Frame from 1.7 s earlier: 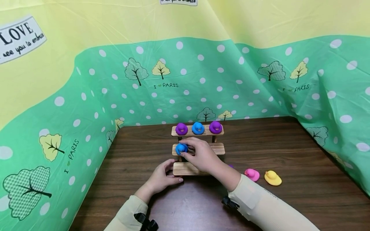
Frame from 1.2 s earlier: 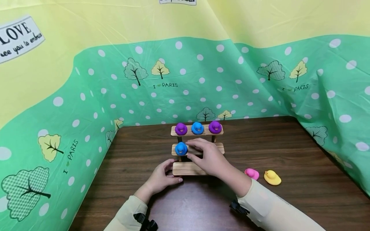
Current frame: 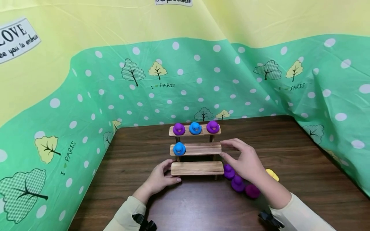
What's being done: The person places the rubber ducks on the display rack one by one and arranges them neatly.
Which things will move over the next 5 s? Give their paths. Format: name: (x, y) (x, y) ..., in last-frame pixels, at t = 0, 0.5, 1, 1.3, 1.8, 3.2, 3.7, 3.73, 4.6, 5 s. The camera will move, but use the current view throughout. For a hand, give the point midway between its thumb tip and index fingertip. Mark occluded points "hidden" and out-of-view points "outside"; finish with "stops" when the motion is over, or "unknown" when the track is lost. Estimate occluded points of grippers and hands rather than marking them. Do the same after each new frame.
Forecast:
yellow rubber duck: (273, 175) (273, 175) (273, 175) (273, 175) (270, 179) (269, 173) (269, 173) (269, 173) (257, 163) (250, 160)
right hand: (227, 149) (247, 151) (264, 159) (269, 167) (272, 176) (275, 174) (275, 174) (275, 174) (263, 164) (256, 161)

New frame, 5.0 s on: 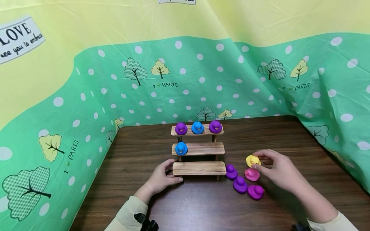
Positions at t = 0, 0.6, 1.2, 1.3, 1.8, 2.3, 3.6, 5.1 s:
yellow rubber duck: (253, 161) (237, 155) (222, 151) (220, 150) (210, 149) (203, 150) (199, 149) (199, 149)
right hand: (259, 162) (243, 157) (228, 152) (225, 152) (215, 150) (208, 150) (203, 149) (217, 151)

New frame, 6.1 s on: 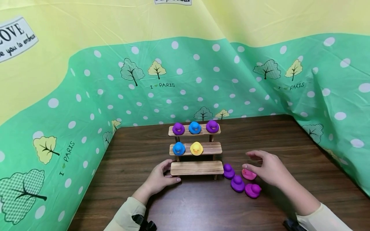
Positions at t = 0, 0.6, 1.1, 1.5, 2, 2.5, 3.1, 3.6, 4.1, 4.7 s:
pink rubber duck: (249, 174) (249, 173) (248, 173) (248, 171) (249, 170) (249, 169) (249, 169) (249, 167) (245, 162) (237, 153)
right hand: (251, 160) (254, 171) (254, 173) (253, 170) (252, 170) (254, 171) (253, 170) (253, 167) (250, 162) (242, 154)

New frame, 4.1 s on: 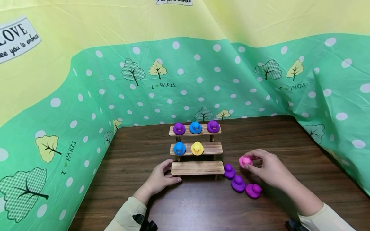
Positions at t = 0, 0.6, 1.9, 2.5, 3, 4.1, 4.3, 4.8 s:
pink rubber duck: (245, 162) (237, 153) (216, 147) stops
right hand: (251, 162) (243, 154) (222, 148) (220, 148) (221, 147) (236, 164) (235, 169) (234, 168)

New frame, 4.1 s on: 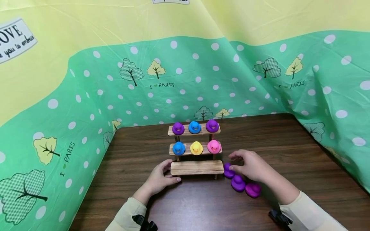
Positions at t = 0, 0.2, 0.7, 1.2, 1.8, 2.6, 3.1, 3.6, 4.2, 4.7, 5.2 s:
purple rubber duck: (228, 171) (228, 170) (230, 169) (234, 165) (235, 164) (235, 164) (234, 163) (229, 164) (223, 165) (210, 169) (199, 170)
right hand: (235, 164) (235, 168) (234, 167) (237, 165) (239, 164) (240, 166) (238, 163) (234, 165) (228, 166) (214, 171) (203, 171)

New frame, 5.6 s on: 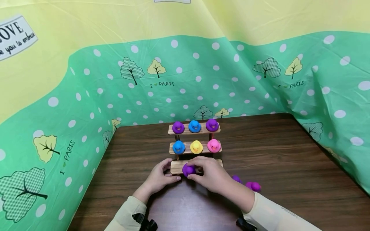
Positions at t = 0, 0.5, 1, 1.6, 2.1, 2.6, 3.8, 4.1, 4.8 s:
purple rubber duck: (188, 170) (181, 169) stops
right hand: (193, 172) (184, 171) (182, 170) (182, 170) (183, 169) (195, 171) (239, 176) (240, 181) (241, 182)

